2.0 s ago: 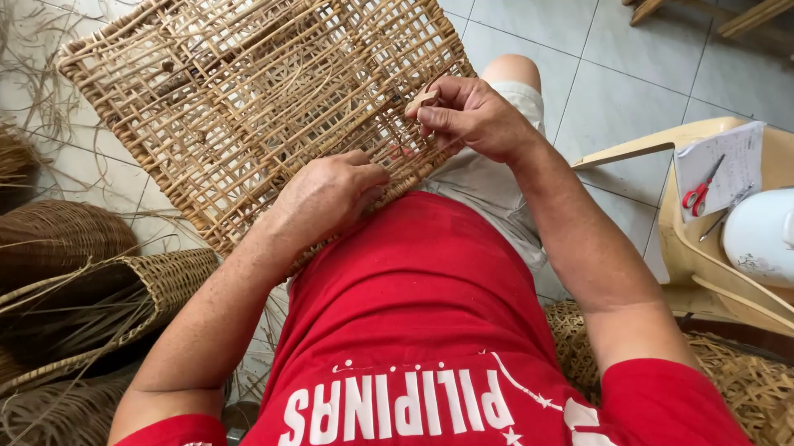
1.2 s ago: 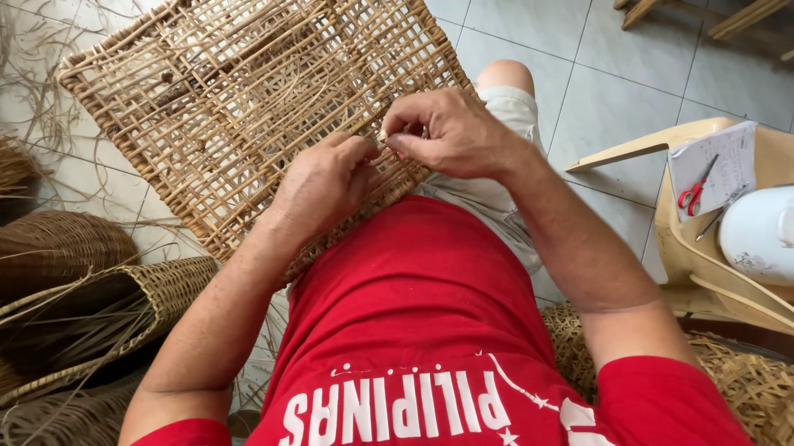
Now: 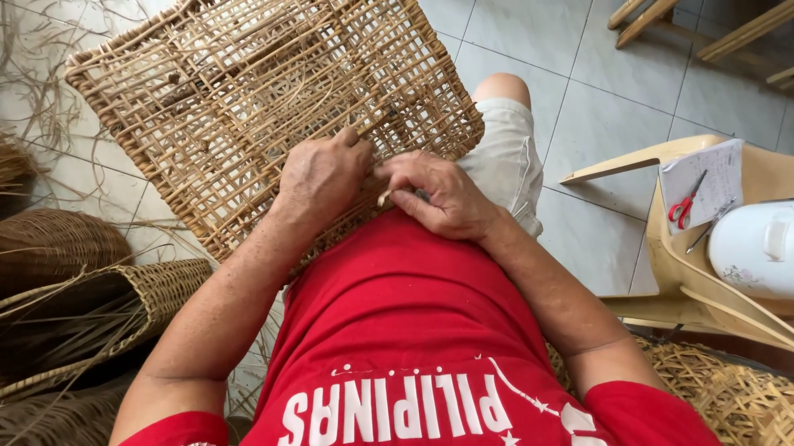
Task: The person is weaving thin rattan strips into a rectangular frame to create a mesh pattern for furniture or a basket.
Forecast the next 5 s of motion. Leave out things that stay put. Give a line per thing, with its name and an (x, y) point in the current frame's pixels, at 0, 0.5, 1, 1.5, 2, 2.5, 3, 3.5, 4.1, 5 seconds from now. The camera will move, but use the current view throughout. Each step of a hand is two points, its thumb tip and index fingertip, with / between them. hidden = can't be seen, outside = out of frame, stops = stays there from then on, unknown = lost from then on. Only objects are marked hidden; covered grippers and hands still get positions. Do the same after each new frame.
thin rattan strip: (382, 186) (393, 146) (402, 101) (406, 99) (400, 113) (396, 138) (397, 138) (398, 153) (391, 163) (383, 154)
left hand: (363, 157)/(357, 163) (367, 159)/(354, 157) (365, 160)/(355, 154) (369, 162)/(360, 173) (359, 157)/(351, 158) (357, 153)/(354, 159) (363, 146)/(362, 148) (356, 151)/(365, 164) (364, 146)/(377, 142) (366, 153)/(358, 160)
right hand: (389, 191)/(390, 195) (396, 125)/(395, 140) (396, 114)/(394, 127) (398, 114)/(396, 130) (399, 149)/(408, 160) (395, 160)/(408, 169) (398, 159)/(412, 167) (399, 158)/(410, 165) (395, 161)/(404, 166) (388, 157)/(396, 166)

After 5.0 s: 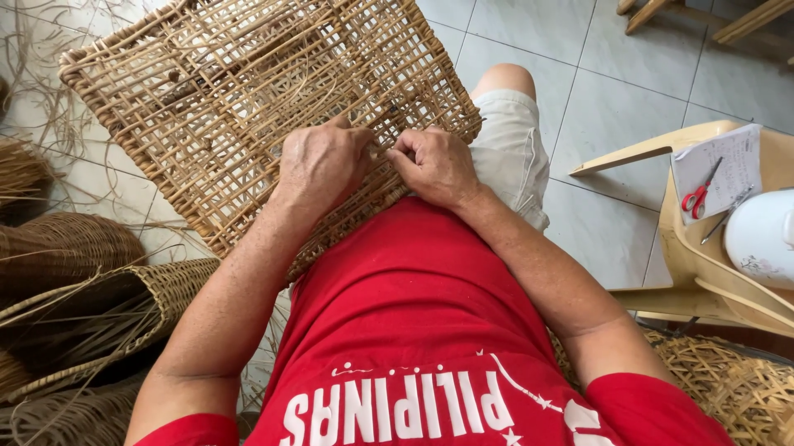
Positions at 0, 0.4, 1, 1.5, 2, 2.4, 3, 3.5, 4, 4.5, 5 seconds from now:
rectangular woven rattan frame: (274, 100) (271, 100) (271, 101) (271, 101) (272, 102) (272, 104) (282, 106) (288, 108) (298, 109) (288, 101) (287, 103)
thin rattan strip: (383, 150) (392, 149) (383, 151) (381, 149) (383, 151) (383, 149) (358, 86) (362, 105) (365, 109) (374, 132) (380, 146)
left hand: (366, 149)/(359, 156) (360, 145)/(351, 153) (364, 151)/(355, 152) (368, 155)/(358, 154) (358, 139)/(365, 145) (358, 126)/(360, 140) (308, 25)/(301, 42) (296, 45)/(296, 51) (296, 47)/(299, 53) (383, 194)/(364, 184) (365, 185)/(356, 184)
right hand: (389, 153)/(397, 162) (398, 154)/(410, 163) (385, 153)/(400, 162) (388, 154)/(398, 163) (391, 157)/(403, 165) (393, 158)/(404, 165) (409, 141)/(400, 129) (470, 117)/(469, 108) (462, 119)/(477, 75) (462, 128)/(491, 69) (468, 129)/(486, 76)

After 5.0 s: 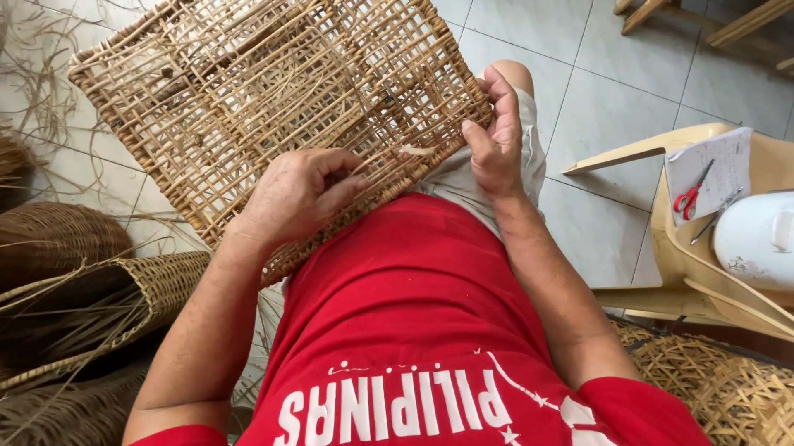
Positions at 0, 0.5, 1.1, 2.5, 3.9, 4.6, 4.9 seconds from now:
rectangular woven rattan frame: (283, 95) (279, 93) (279, 94) (267, 93) stops
thin rattan strip: (378, 142) (380, 140) (384, 145) (360, 118) (359, 94) (360, 97) (361, 109)
left hand: (363, 182)/(354, 181) (373, 184)/(362, 167) (373, 182)/(370, 168) (354, 115)/(338, 118) (346, 100)/(330, 116) (342, 120)/(347, 96) (349, 124)/(346, 107)
right hand: (469, 126)/(488, 73) (465, 125)/(487, 76) (464, 126)/(490, 77) (350, 104)/(362, 112) (352, 86)/(361, 100) (374, 113)/(358, 99) (380, 121)/(367, 116)

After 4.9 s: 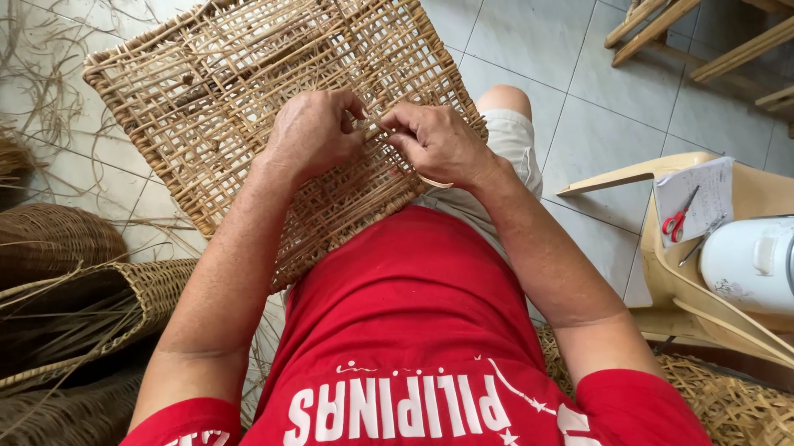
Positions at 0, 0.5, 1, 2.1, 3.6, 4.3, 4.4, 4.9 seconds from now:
rectangular woven rattan frame: (288, 107) (284, 105) (285, 108) (283, 109) (286, 111) (308, 113) (308, 114) (318, 115)
thin rattan strip: (373, 124) (372, 129) (370, 128) (373, 133) (358, 129) (363, 123) (364, 124) (370, 125)
left hand: (362, 137)/(359, 122) (366, 135)/(366, 135) (369, 136)/(371, 134) (353, 137)/(365, 139) (311, 38)/(309, 53) (307, 50)/(305, 57) stops
right hand: (392, 135)/(381, 131) (383, 125)/(390, 135) (378, 124)/(381, 133) (378, 135)/(384, 136) (399, 137)/(381, 121) (480, 142)/(492, 126) (479, 167)/(501, 154) (438, 185)/(436, 178)

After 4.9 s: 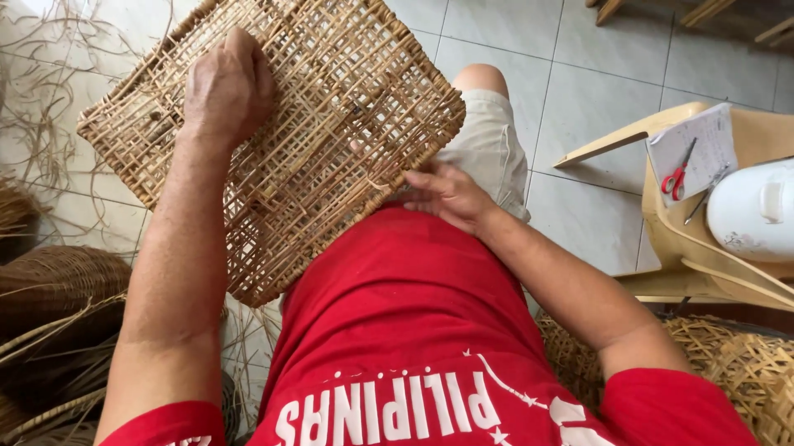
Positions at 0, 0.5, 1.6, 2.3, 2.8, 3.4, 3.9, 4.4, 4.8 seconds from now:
rectangular woven rattan frame: (274, 124) (269, 126) (244, 131) (243, 126) stops
thin rattan strip: (333, 126) (328, 129) (288, 95) (306, 97) (310, 114) (307, 108) stops
left hand: (255, 56)/(256, 64) (256, 56)/(257, 67) (259, 55)/(263, 62) (298, 118)/(278, 130) (303, 129)/(310, 124) (291, 120)/(305, 119) (296, 125)/(308, 120) (306, 131)/(305, 129) (297, 118)/(298, 120)
right hand: (407, 178)/(406, 171) (396, 179)/(393, 192) (286, 85)/(276, 80) (310, 95)/(310, 95) (324, 111)/(314, 120) (325, 109)/(318, 124) (318, 115)/(321, 121) (314, 118)/(324, 117) (309, 112)/(317, 113)

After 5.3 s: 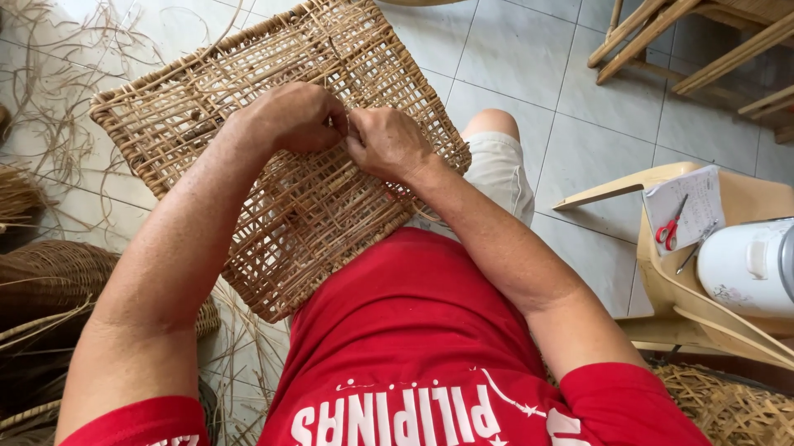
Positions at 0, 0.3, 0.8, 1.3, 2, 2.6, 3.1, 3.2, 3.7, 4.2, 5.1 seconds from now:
thin rattan strip: (347, 129) (349, 135) (342, 120) (335, 113) (327, 96) (379, 175) (378, 171) (378, 167) (357, 159) (342, 138) (379, 173)
left hand: (337, 133)/(343, 137) (328, 111)/(325, 131) (326, 69)/(323, 83) (320, 116)/(320, 119) (334, 149)/(319, 147) (371, 162)/(370, 150) (373, 152)/(366, 144) (372, 150)/(364, 136) (321, 121)/(317, 110) (321, 114)/(308, 114) (369, 169)/(368, 162)
right hand: (353, 135)/(356, 142) (352, 136)/(358, 139) (349, 130)/(356, 126) (344, 118)/(349, 123) (325, 82)/(337, 90) (382, 186)/(390, 185) (389, 175)/(400, 185) (386, 174)/(397, 181) (382, 169)/(369, 161) (344, 135)/(356, 140) (389, 181)/(388, 175)

